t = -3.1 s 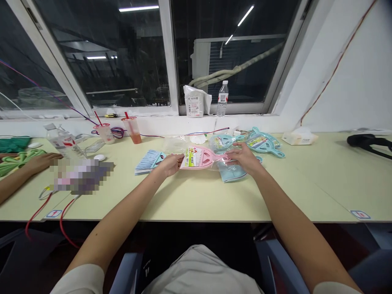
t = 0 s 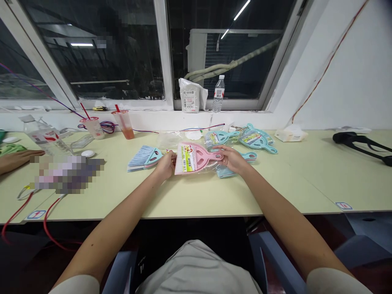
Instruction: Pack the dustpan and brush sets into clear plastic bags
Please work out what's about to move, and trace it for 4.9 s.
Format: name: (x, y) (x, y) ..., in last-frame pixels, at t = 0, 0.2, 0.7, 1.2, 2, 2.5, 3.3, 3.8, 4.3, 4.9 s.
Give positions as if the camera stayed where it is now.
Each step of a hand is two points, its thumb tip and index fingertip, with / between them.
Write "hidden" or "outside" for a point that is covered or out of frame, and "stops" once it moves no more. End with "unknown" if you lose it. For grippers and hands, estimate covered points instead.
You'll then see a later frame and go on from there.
pink dustpan and brush set in clear bag: (194, 158) (196, 156) (196, 155) (197, 153) (201, 151) (201, 146) (193, 146) (192, 152) (198, 175) (195, 179)
left hand: (178, 154)/(180, 154) (180, 155)/(183, 152) (180, 154)/(185, 151) (180, 155)/(184, 151) (177, 151)/(173, 148) (175, 144)/(172, 148) (178, 147)/(179, 148) (175, 149)/(174, 149) (185, 159)/(184, 158) (189, 165)/(190, 168)
right hand: (217, 152)/(214, 148) (220, 152)/(218, 145) (223, 151)/(220, 143) (218, 150)/(219, 144) (223, 151)/(224, 150) (223, 150)/(225, 148) (216, 155)/(218, 152) (213, 161)/(212, 165) (208, 163)/(209, 153) (206, 164)/(203, 163)

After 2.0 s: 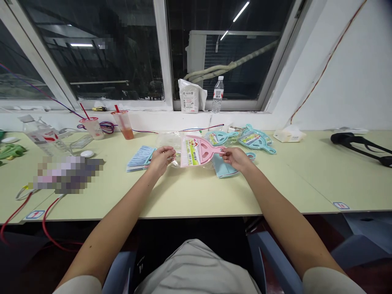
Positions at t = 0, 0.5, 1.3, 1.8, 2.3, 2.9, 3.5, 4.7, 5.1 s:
pink dustpan and brush set in clear bag: (200, 151) (200, 147) (192, 146) (192, 152) (197, 175) stops
left hand: (177, 151)/(172, 149) (174, 144)/(172, 148) (177, 147)/(178, 148) (174, 150)/(173, 149) (184, 159)/(183, 158) (188, 165)/(189, 168) (186, 162)/(188, 165) (178, 166)/(180, 165) (178, 165)/(180, 156)
right hand: (222, 151)/(223, 151) (222, 150)/(224, 149) (215, 156)/(217, 152) (212, 161)/(211, 166) (207, 163)/(208, 153) (205, 164)/(202, 163) (202, 162)/(197, 161) (209, 162)/(205, 165) (208, 163)/(201, 157)

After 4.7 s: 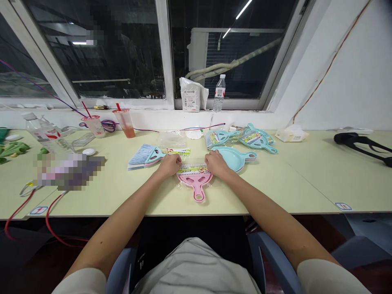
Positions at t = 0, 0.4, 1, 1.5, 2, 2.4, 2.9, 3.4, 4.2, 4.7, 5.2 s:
left hand: (179, 165)/(181, 164) (179, 164)/(181, 154) (182, 164)/(187, 157) (182, 163)/(193, 164) (186, 171)/(194, 173) (185, 170)/(195, 172) (187, 172)/(194, 174) (189, 170)/(191, 173) (190, 172)/(194, 172) (187, 169)/(180, 174) (186, 165)/(185, 171)
right hand: (210, 161)/(206, 164) (209, 162)/(202, 156) (204, 162)/(197, 161) (209, 165)/(203, 167) (207, 170)/(203, 173) (202, 172)/(202, 175) (200, 171)/(199, 174) (202, 169)/(206, 173) (196, 168)/(205, 174) (204, 169)/(207, 173) (204, 167)/(207, 171)

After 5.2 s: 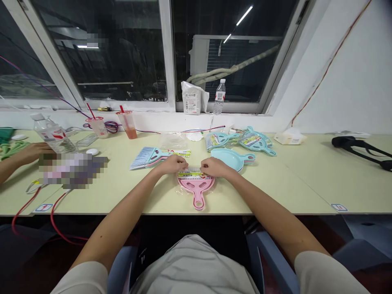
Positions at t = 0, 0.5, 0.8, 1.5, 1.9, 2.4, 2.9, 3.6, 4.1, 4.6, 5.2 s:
pink dustpan and brush set in clear bag: (197, 181) (194, 176) (188, 186) (191, 177) stops
light blue hand brush: (151, 156) (151, 156) (151, 156) (147, 157) (147, 156) (148, 152) (150, 148) (185, 148) (186, 146) (195, 147) (200, 139)
light blue dustpan: (228, 159) (228, 159) (228, 159) (228, 159) (228, 159) (228, 161) (234, 148) (188, 150) (187, 149) (193, 149) (199, 141)
left hand: (187, 165)/(185, 171) (181, 156)/(179, 162) (186, 163)/(188, 167) (170, 157)/(174, 151) (169, 158)/(172, 155) (171, 153)/(173, 145) (170, 150)/(177, 140) (203, 152)/(213, 151) (201, 151)/(211, 143) (189, 144)/(187, 141) (178, 136)/(179, 139)
right hand: (203, 168)/(207, 171) (192, 200)/(197, 194) (210, 187)/(208, 182) (207, 174)/(209, 171) (212, 155)/(208, 156) (246, 162)/(241, 155) (254, 149)/(249, 143) (206, 158)/(207, 151) (206, 152)/(206, 148) (209, 150)/(209, 148) (214, 144)/(217, 146)

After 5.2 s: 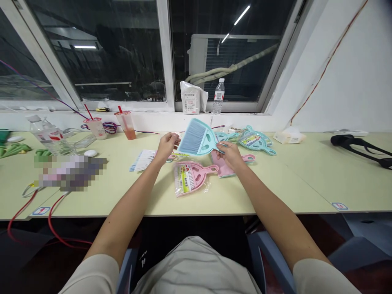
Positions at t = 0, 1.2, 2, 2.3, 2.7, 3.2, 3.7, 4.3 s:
light blue hand brush: (200, 139) (204, 141) (206, 146) (204, 148) (202, 151) (204, 149) (202, 154) (202, 154)
light blue dustpan: (198, 141) (203, 143) (205, 148) (203, 150) (202, 153) (203, 152) (201, 156) (201, 156)
yellow-green paper label: (179, 156) (180, 153) (200, 142) (185, 138) (193, 137) (197, 147) (196, 153) (196, 154)
left hand: (177, 137)/(179, 139) (187, 157)/(187, 155) (197, 149)/(198, 152) (178, 136)/(180, 137) (190, 143)/(192, 144) (194, 154)/(198, 155) (197, 157)/(198, 149) (197, 158)/(200, 150)

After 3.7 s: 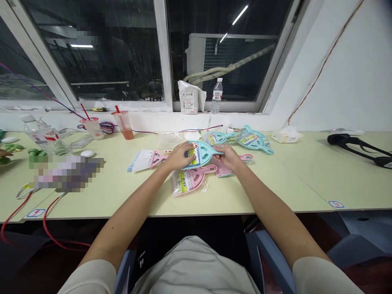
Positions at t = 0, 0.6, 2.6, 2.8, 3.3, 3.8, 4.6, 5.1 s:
light blue hand brush: (200, 154) (200, 154) (160, 139) (165, 141) (171, 142) (173, 144) (178, 146) (179, 147)
light blue dustpan: (199, 156) (199, 156) (160, 142) (165, 144) (170, 145) (173, 146) (177, 149) (179, 149)
yellow-green paper label: (194, 153) (194, 154) (154, 139) (159, 141) (164, 143) (167, 144) (172, 147) (174, 147)
clear plastic bag: (170, 140) (170, 140) (182, 141) (201, 138) (203, 146) (199, 145) (201, 150) (200, 149)
left hand: (195, 157)/(196, 149) (195, 157)/(198, 149) (147, 140)/(145, 139) (152, 141)/(151, 141) (158, 141)/(156, 141) (160, 143)/(159, 141) (165, 146)/(164, 144) unknown
right hand: (213, 149)/(213, 148) (214, 148)/(214, 148) (188, 131)/(190, 130) (213, 132)/(216, 130) (217, 141)/(222, 142) (214, 141)/(220, 144) stops

